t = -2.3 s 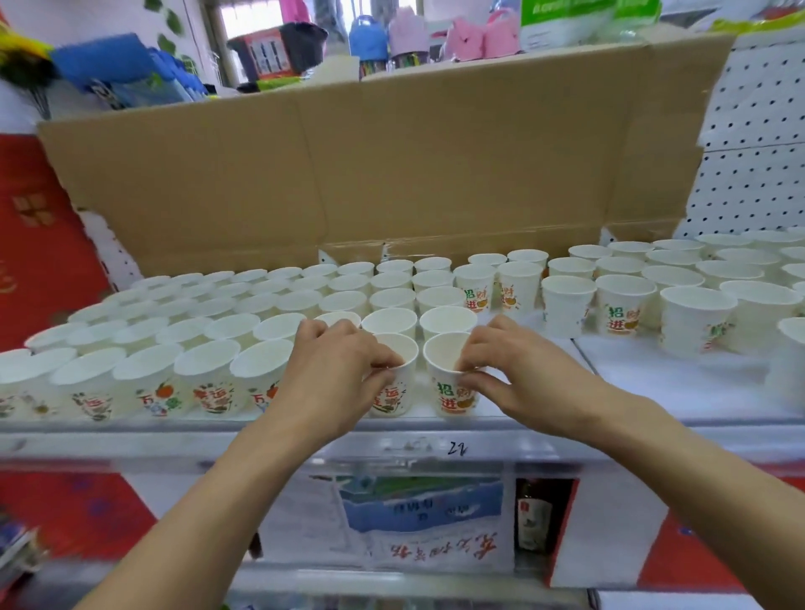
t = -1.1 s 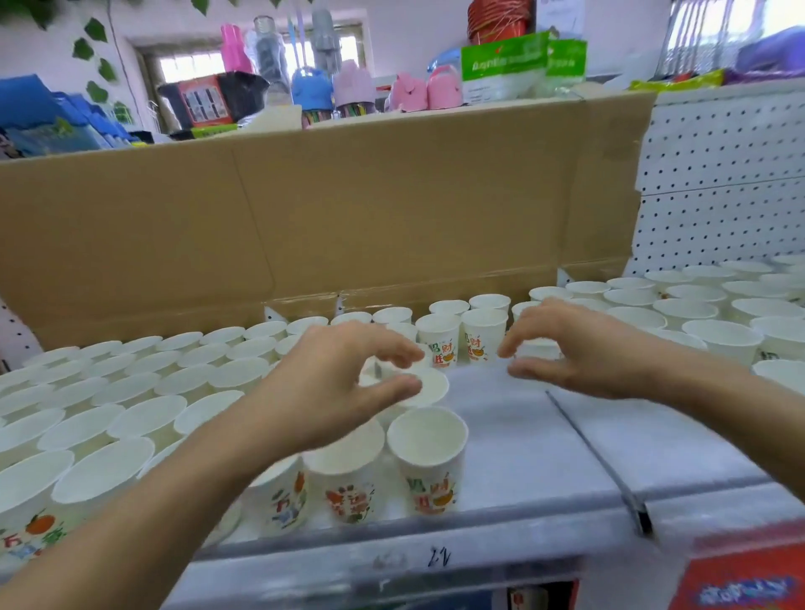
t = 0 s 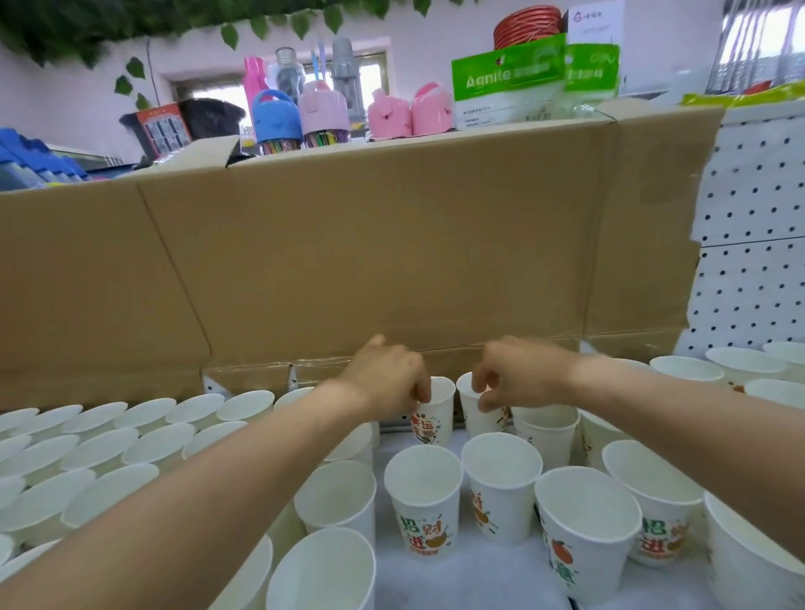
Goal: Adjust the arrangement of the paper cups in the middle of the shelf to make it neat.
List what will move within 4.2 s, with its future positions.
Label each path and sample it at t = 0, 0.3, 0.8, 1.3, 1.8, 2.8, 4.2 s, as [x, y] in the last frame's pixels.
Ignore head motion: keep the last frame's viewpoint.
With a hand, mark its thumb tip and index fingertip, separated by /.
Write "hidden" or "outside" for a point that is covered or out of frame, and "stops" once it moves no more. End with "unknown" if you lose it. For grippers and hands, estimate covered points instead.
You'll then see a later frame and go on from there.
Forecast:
printed white paper cup: [431, 410] [415, 412] [416, 412] [413, 417] [420, 398] stops
printed white paper cup: [482, 405] [474, 409] [465, 408] [462, 410] [463, 388] stops
printed white paper cup: [424, 499] [424, 499] [424, 499] [424, 499] [417, 468] [421, 440] [421, 440]
printed white paper cup: [502, 484] [502, 484] [502, 484] [502, 484] [484, 469] [476, 446] [476, 446]
left hand: [419, 395]/[430, 390] [418, 397]/[422, 392] [420, 401]/[422, 393] [438, 397]/[436, 384] [441, 469]/[442, 406] [452, 431]/[440, 383] [555, 491]/[544, 429]
right hand: [475, 402]/[473, 387] [469, 400]/[472, 400] [473, 405]/[468, 402] [444, 403]/[441, 384] [486, 475]/[441, 415] [486, 434]/[477, 403] [535, 430]/[519, 416]

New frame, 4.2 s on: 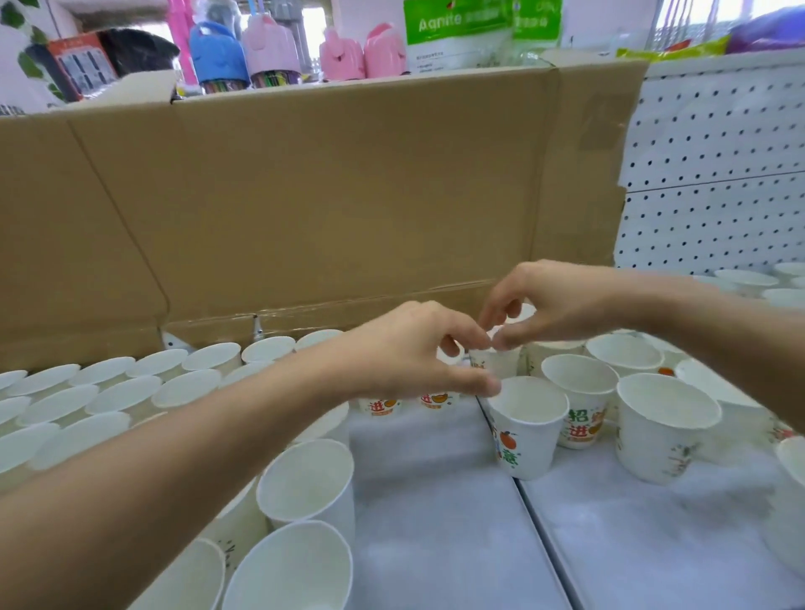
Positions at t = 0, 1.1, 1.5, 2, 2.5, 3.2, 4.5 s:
printed white paper cup: [526, 425] [393, 430] [387, 425] [465, 450] stops
printed white paper cup: [580, 400] [470, 423] [450, 418] [457, 410] [464, 401] stops
printed white paper cup: hidden hidden hidden hidden [665, 428] [463, 503] [401, 458]
printed white paper cup: hidden hidden hidden hidden outside [541, 484] [480, 444]
left hand: [501, 385]/[492, 343] [432, 422]/[395, 357] [428, 403]/[377, 355] [600, 432]/[543, 339] [717, 452]/[697, 408] [471, 485]/[481, 469] [798, 427]/[790, 363]
right hand: [485, 346]/[472, 338] [449, 436]/[437, 361] [421, 422]/[435, 360] [540, 405]/[538, 371] outside [560, 482]/[540, 478] outside

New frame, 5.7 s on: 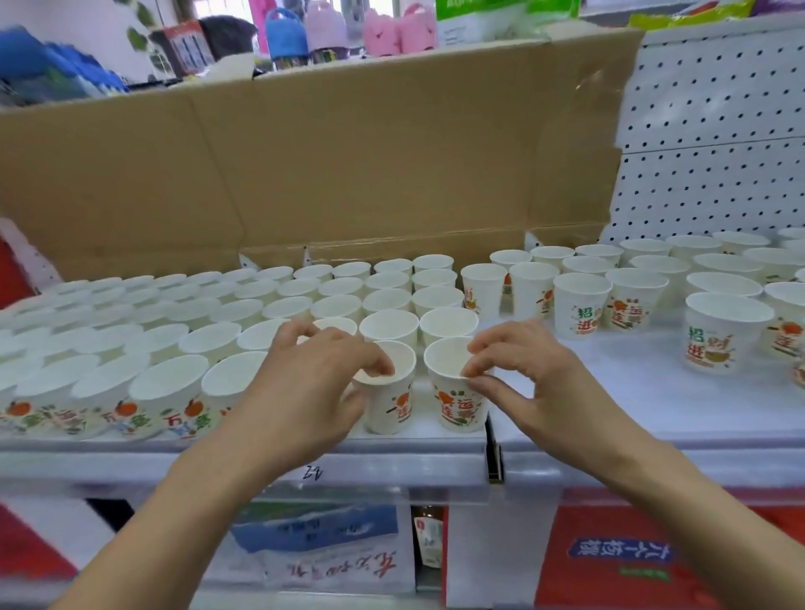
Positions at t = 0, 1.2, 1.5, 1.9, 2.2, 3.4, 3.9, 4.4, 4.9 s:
printed white paper cup: [386, 385] [369, 376] stops
printed white paper cup: [483, 289] [483, 289] [483, 289] [486, 283] [483, 286] [485, 269] hidden hidden hidden
printed white paper cup: [533, 289] [533, 289] [533, 289] [533, 289] [533, 289] [533, 289] [533, 289] [523, 292] [505, 292]
printed white paper cup: [581, 304] [581, 304] [581, 304] [581, 304] [581, 304] [581, 304] [581, 304] [594, 306] [558, 291]
left hand: [375, 374]/[400, 355] [426, 315]/[435, 295] [487, 260]/[497, 254] [489, 274]/[489, 270] [472, 275]/[481, 272] [509, 247]/[510, 242] [546, 264]/[550, 259] [516, 285]/[517, 287] [510, 281]/[507, 282]
right hand: [471, 384]/[466, 381] [522, 306]/[517, 292] [520, 284]/[519, 275] [524, 267]/[547, 273] [515, 271]/[529, 266] [522, 260]/[518, 254] [539, 251]/[530, 246] [589, 317]/[549, 274] [547, 303]/[521, 263]

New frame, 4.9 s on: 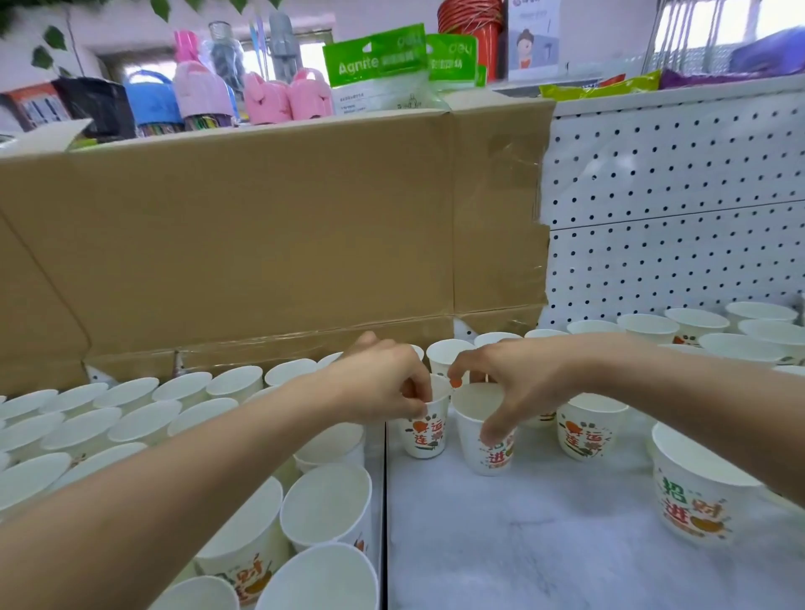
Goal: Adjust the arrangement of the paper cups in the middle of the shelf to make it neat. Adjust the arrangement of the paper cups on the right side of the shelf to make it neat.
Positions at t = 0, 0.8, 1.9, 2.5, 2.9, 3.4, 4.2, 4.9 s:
printed white paper cup: [424, 418] [401, 410] hidden [403, 389] [403, 389] [403, 389] [403, 389] hidden
printed white paper cup: [485, 428] [457, 391] [457, 391] [457, 391] [457, 391] [457, 391] [457, 391] hidden
printed white paper cup: [532, 386] [532, 386] [432, 453] [411, 469] [412, 459] [408, 460] [429, 453] [429, 453]
printed white paper cup: [589, 425] [589, 425] [512, 434] [483, 462] [479, 456] [476, 457] [494, 445] [494, 445]
printed white paper cup: [704, 484] [704, 484] [704, 484] [704, 484] [704, 484] [704, 484] [725, 488] [477, 554]
printed white paper cup: hidden hidden hidden hidden outside outside outside [593, 555]
left hand: [430, 401]/[427, 399] [424, 394]/[415, 377] [423, 434]/[429, 429] [423, 466]/[414, 440] [416, 459]/[409, 445] [418, 453]/[417, 429] outside/[665, 378] [535, 507]/[444, 435]
right hand: [476, 440]/[443, 372] [443, 345]/[462, 317] [505, 410]/[509, 415] [476, 443]/[469, 443] [464, 445]/[464, 439] [455, 452]/[448, 423] outside [582, 580]/[545, 446]

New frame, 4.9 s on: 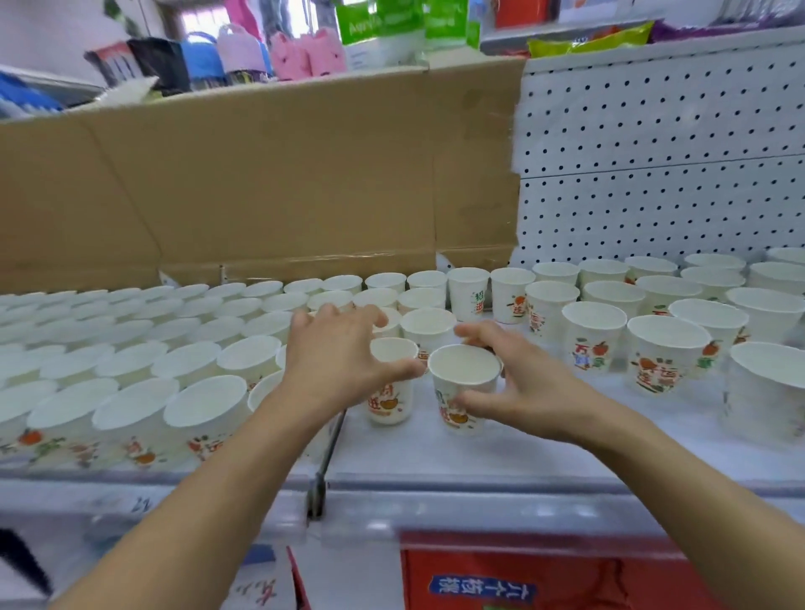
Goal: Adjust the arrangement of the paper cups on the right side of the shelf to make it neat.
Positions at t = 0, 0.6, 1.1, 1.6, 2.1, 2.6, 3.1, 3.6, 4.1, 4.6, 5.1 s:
printed white paper cup: [391, 381] [367, 375] [362, 371] [366, 354] [366, 354] [366, 354] [366, 354] [366, 354] hidden hidden hidden
printed white paper cup: [463, 386] [428, 376] [423, 367] [427, 356] [427, 356] [427, 356] [427, 356] [427, 356] hidden hidden hidden
printed white paper cup: [592, 336] [592, 336] [592, 336] [592, 336] [575, 369] [380, 414] [354, 422] [346, 424] hidden hidden hidden
printed white paper cup: [664, 353] [664, 353] [664, 353] [664, 353] [619, 367] [450, 404] [429, 414] [413, 405] stops
left hand: [431, 356]/[388, 317] [404, 352]/[370, 315] [400, 344]/[362, 304] [607, 333]/[610, 291] [568, 351]/[578, 346] [373, 408]/[381, 401] [360, 415]/[371, 404] [400, 392]/[406, 359] [486, 257]/[489, 261] [475, 286]/[485, 281] [491, 281]/[490, 274]
right hand: [450, 397]/[449, 323] [410, 360]/[433, 306] [414, 351]/[437, 303] [701, 359]/[704, 323] [641, 370]/[641, 367] [463, 405]/[459, 402] [422, 419]/[424, 415] [436, 404]/[430, 388] [527, 272]/[532, 281] [512, 283]/[537, 283] [510, 278]/[523, 286]

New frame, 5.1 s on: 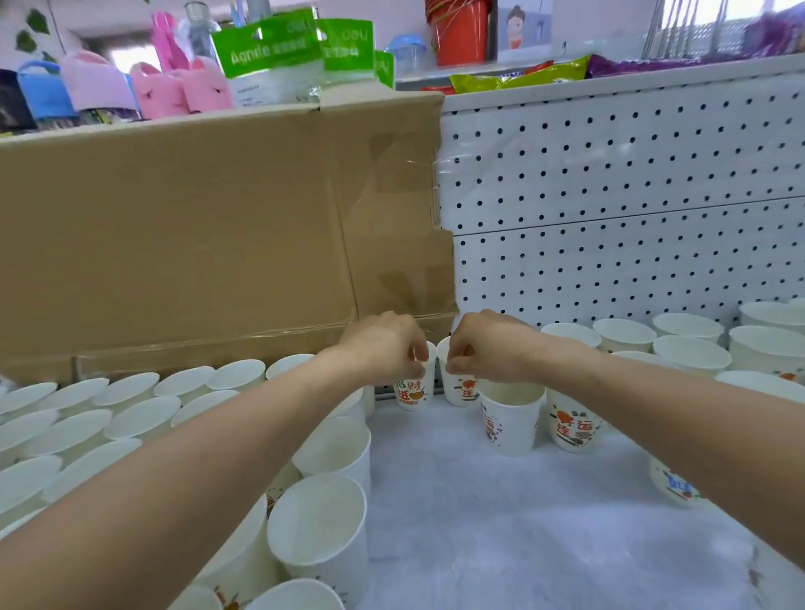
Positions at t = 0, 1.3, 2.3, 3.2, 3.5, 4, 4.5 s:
printed white paper cup: [414, 376] [415, 358] stops
printed white paper cup: [459, 372] [462, 353] stops
printed white paper cup: [511, 415] [415, 419] [427, 405] stops
printed white paper cup: [575, 421] [478, 414] [474, 400] stops
printed white paper cup: [677, 478] [677, 478] [677, 478] [656, 470] [629, 483] [425, 468] [417, 481]
printed white paper cup: [640, 386] [640, 386] [640, 386] [749, 422] [751, 426] [522, 464] [504, 459]
left hand: [426, 368]/[426, 356] [428, 406]/[429, 396] [527, 361]/[522, 348] [711, 484]/[686, 413] [669, 507]/[664, 422] [474, 474]/[431, 391] [451, 480]/[414, 397]
right hand: [450, 362]/[466, 374] [484, 406]/[486, 409] [591, 348]/[580, 343] [770, 439]/[711, 363] [751, 442]/[708, 371] [522, 493]/[474, 403] [484, 471]/[493, 385]

